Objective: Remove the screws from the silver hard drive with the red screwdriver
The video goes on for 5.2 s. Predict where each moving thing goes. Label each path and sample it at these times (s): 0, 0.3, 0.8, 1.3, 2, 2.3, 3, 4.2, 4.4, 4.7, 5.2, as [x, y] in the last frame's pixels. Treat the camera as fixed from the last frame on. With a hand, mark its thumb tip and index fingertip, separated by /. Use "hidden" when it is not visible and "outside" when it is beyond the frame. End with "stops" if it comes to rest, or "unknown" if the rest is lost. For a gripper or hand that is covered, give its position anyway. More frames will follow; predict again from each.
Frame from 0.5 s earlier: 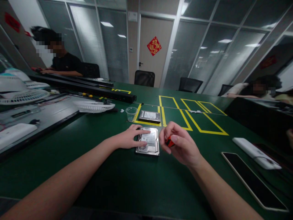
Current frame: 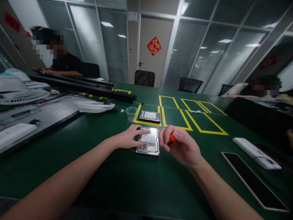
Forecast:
right hand: [174, 133]/[170, 142] [171, 137]/[170, 137] [172, 136]/[170, 141] [177, 127]/[169, 139] [175, 127]/[168, 138] [173, 131]/[169, 138] [171, 134]/[167, 143] [170, 133]/[170, 135] [176, 127]/[167, 136] [172, 135]/[170, 139] [177, 126]/[168, 137]

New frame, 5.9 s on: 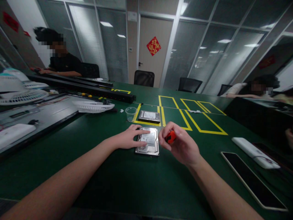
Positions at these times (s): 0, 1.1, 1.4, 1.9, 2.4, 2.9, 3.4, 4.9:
right hand: [174, 129]/[168, 137] [176, 126]/[167, 136] [172, 131]/[168, 139] [173, 129]/[166, 134] [170, 134]/[168, 137] [176, 126]/[166, 135] [169, 134]/[170, 134] [173, 128]/[166, 133]

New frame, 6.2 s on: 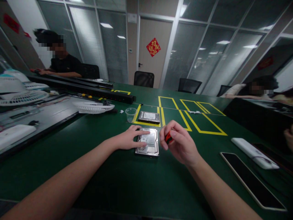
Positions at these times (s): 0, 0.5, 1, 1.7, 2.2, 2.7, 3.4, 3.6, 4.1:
right hand: [170, 131]/[170, 134] [174, 127]/[166, 134] [169, 130]/[168, 132] [172, 126]/[170, 135] [172, 127]/[166, 135] [170, 130]/[169, 134] [175, 127]/[165, 134] [172, 127]/[166, 136] [174, 126]/[168, 135]

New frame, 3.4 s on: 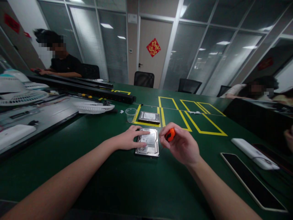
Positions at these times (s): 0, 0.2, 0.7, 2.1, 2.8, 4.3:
right hand: [175, 128]/[166, 134] [172, 127]/[167, 136] [175, 126]/[169, 136] [169, 131]/[164, 138] [174, 125]/[163, 135] [170, 130]/[169, 135]

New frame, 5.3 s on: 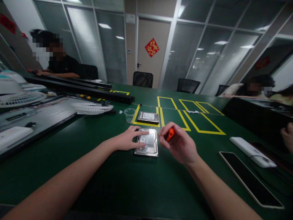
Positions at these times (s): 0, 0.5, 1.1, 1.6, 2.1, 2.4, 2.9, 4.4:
right hand: [174, 125]/[166, 135] [169, 129]/[168, 135] [170, 129]/[167, 135] [171, 127]/[166, 137] [172, 126]/[163, 134] [167, 131]/[165, 133] [168, 130]/[166, 135] [172, 125]/[163, 134]

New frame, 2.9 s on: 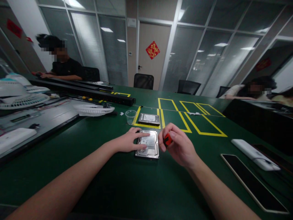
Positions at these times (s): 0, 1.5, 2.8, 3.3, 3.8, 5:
right hand: [169, 132]/[167, 137] [173, 127]/[164, 136] [171, 129]/[166, 138] stops

